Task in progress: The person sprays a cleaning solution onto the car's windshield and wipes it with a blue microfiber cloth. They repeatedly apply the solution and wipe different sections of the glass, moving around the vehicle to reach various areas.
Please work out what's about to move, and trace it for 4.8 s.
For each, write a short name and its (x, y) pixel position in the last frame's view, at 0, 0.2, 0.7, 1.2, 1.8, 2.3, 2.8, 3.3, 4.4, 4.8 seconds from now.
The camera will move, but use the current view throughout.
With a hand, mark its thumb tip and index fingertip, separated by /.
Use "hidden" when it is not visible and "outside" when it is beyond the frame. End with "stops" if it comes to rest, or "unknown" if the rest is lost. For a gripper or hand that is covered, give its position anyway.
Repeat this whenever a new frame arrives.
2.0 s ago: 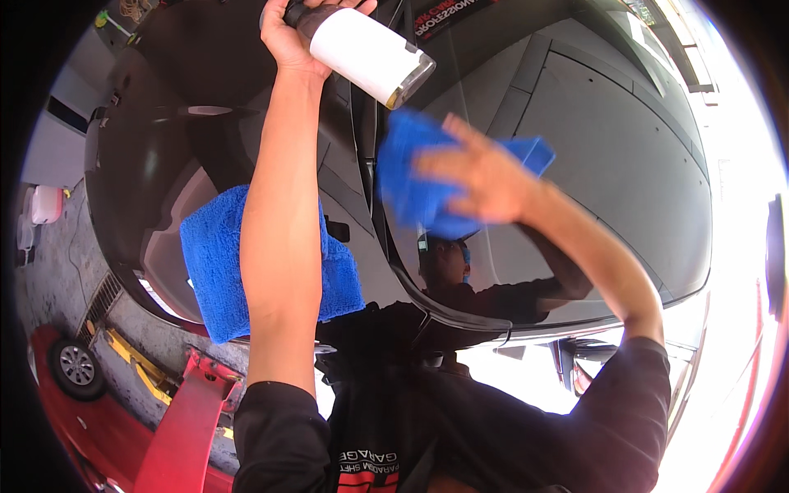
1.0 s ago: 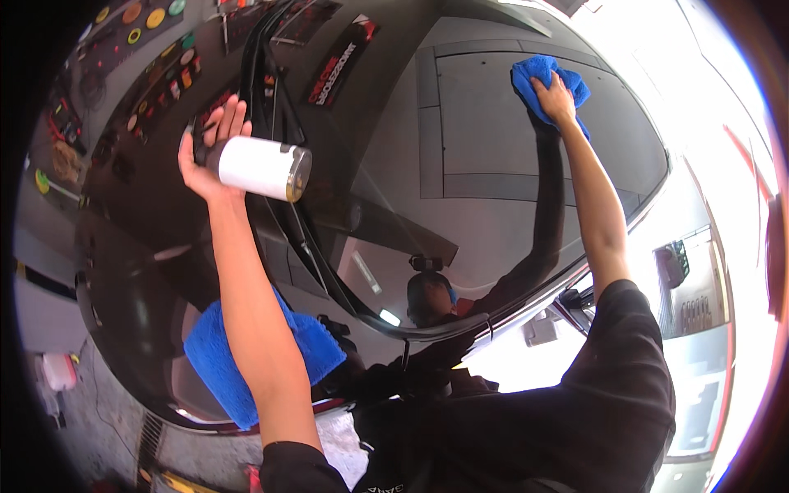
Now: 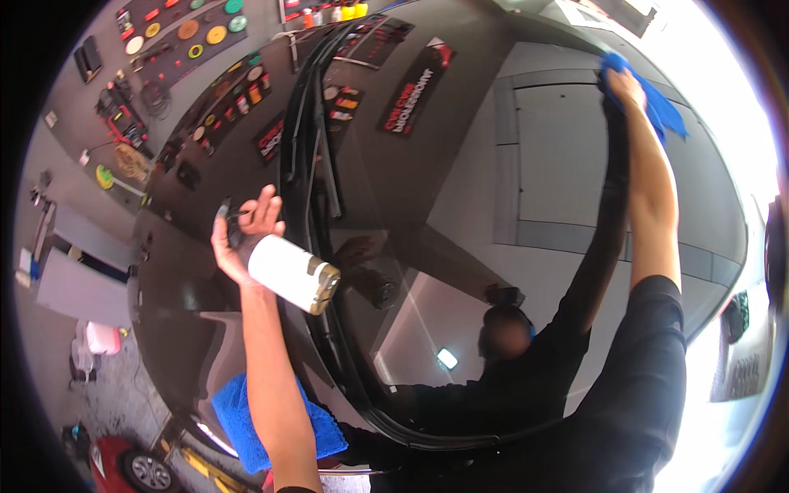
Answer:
spray bottle with white label: (284, 269) (284, 265) (266, 244) (179, 408) outside outside (145, 465) (95, 365) (105, 181) (142, 148)
blue microfiber cloth: (639, 96) (429, 74) (400, 85) (424, 339) outside outside (134, 416) (112, 334) (145, 144) (173, 110)
left hand: (209, 227)/(243, 209) (222, 212)/(256, 207) (184, 218)/(215, 186) (74, 386)/(89, 353) outside outside (141, 455)/(138, 451) (95, 357)/(95, 355) (108, 173)/(110, 176) (147, 143)/(148, 146)
right hand: (598, 71)/(608, 72) (387, 83)/(399, 74) (395, 68)/(405, 40) (439, 334)/(442, 286) outside outside (133, 414)/(133, 400) (108, 329)/(115, 320) (143, 145)/(151, 143) (175, 108)/(182, 108)

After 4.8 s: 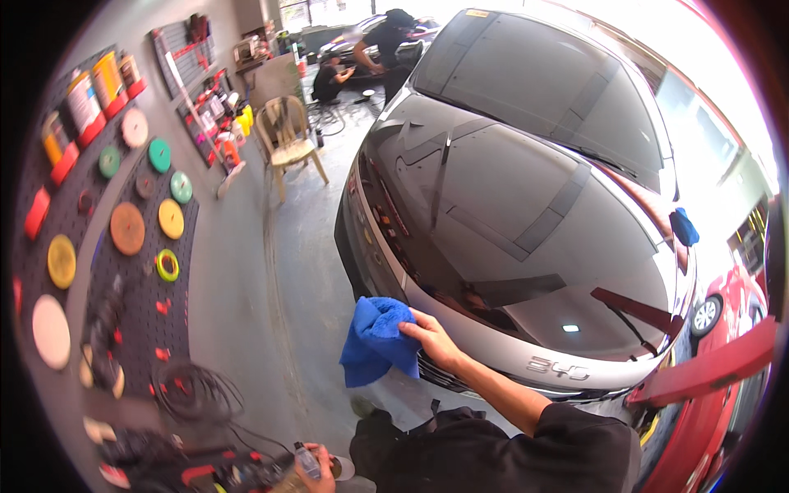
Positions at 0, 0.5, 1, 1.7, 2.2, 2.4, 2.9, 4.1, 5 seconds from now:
spray bottle with white label: (323, 466) (243, 284) (227, 217) (270, 121) (299, 115) (314, 106) (359, 67) (374, 75) (337, 106)
blue microfiber cloth: (378, 339) (346, 258) (286, 174) (358, 119) (424, 80) (432, 78) (415, 69) (442, 51) (442, 51)
left hand: (323, 452)/(322, 452) (255, 276)/(251, 275) (235, 208)/(232, 211) (279, 120)/(278, 119) (306, 112)/(306, 114) (318, 106)/(320, 107) (360, 62)/(369, 69) (382, 69)/(384, 77) (330, 93)/(344, 99)
right hand: (401, 324)/(389, 317) (349, 241)/(346, 240) (286, 162)/(289, 163) (359, 106)/(365, 104) (407, 64)/(417, 61) (411, 68)/(421, 63) (404, 56)/(407, 55) (361, 76)/(378, 82) (321, 115)/(344, 119)

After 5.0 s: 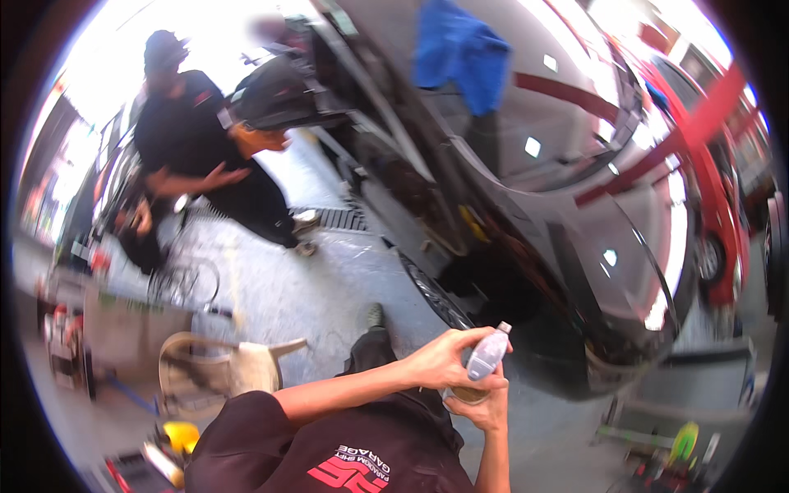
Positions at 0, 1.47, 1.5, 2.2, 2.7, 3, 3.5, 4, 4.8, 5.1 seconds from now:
spray bottle with white label: (478, 367) (474, 404) (478, 403) (506, 402) (486, 385) (459, 358) (444, 309) (473, 203) (288, 91) (261, 71)
blue microfiber cloth: (461, 52) (461, 52) (461, 52) (461, 52) (461, 52) (461, 52) (461, 52) (461, 52) (442, 53) (369, 6)
left hand: (502, 386)/(506, 352) (379, 388)/(374, 392) (388, 387)/(382, 390) (458, 397)/(445, 390) (366, 364)/(351, 365) (361, 362)/(352, 360) (459, 328)/(465, 279) (465, 262)/(472, 198) (326, 109)/(320, 85) (285, 78)/(289, 71)
right hand: (445, 398)/(477, 355) (457, 433)/(467, 398) (463, 432)/(474, 397) (484, 430)/(500, 394) (465, 415)/(483, 383) (446, 391)/(461, 347) (424, 343)/(446, 310) (455, 222)/(485, 203) (432, 55)/(425, 33) outside

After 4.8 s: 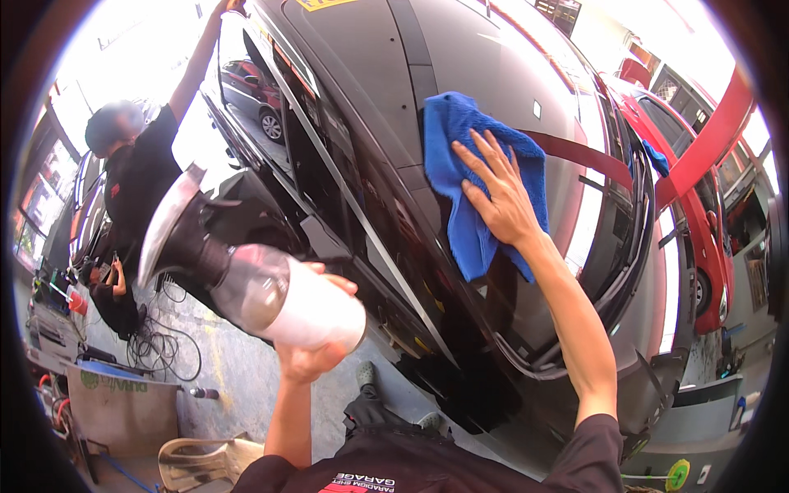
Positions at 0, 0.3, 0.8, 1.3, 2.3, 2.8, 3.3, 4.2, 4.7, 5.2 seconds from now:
spray bottle with white label: (271, 293) (218, 225) (202, 204) outside outside outside outside outside outside outside
blue microfiber cloth: (481, 182) (368, 79) (390, 139) (369, 48) outside (624, 154) outside (421, 18) (638, 204) (470, 60)
left hand: (343, 349)/(314, 262) (259, 261)/(260, 207) (238, 235)/(243, 186) outside outside outside outside (256, 2)/outside (253, 4)/outside outside
right hand: (467, 184)/(458, 145) (350, 68)/(335, 49) (404, 165)/(374, 134) (323, 45)/(323, 23) outside (616, 131)/(628, 147) outside (460, 31)/(456, 18) (637, 188)/(640, 186) (483, 58)/(486, 41)

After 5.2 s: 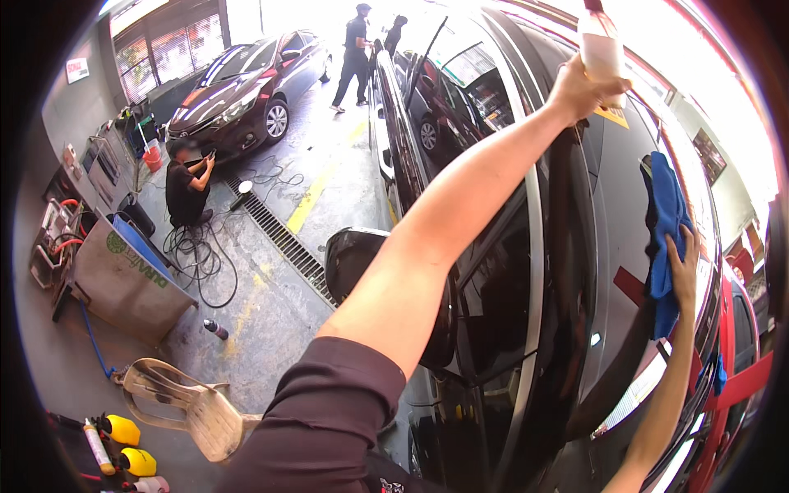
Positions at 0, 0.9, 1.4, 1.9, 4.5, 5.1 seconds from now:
spray bottle with white label: (600, 52) (552, 61) (541, 38) (532, 21) (518, 24) (515, 19)
blue microfiber cloth: (667, 240) (664, 321) (646, 455) (662, 338) (676, 427) (689, 402)
left hand: (630, 91)/(610, 69) (560, 65)/(555, 50) unknown
right hand: (678, 248)/(688, 232) (661, 285)/(672, 264) (645, 450)/(648, 456) (663, 357)/(677, 349) (687, 420)/(686, 430) (685, 407)/(683, 407)

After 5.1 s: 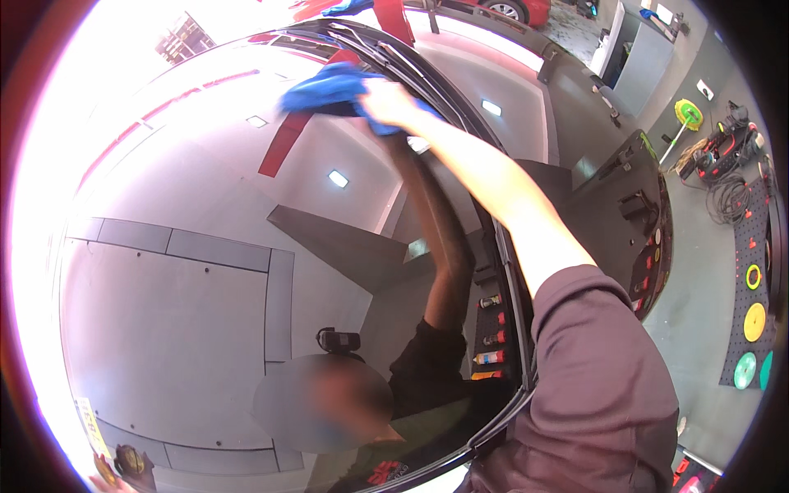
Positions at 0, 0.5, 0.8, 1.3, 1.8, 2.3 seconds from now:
blue microfiber cloth: (343, 94) (415, 75) (387, 104) (380, 128) (173, 332) (471, 245)
right hand: (349, 101)/(353, 98) (406, 65)/(415, 60) (373, 106)/(368, 95) (374, 159)/(369, 140) (190, 332)/(165, 307) (430, 247)/(433, 216)

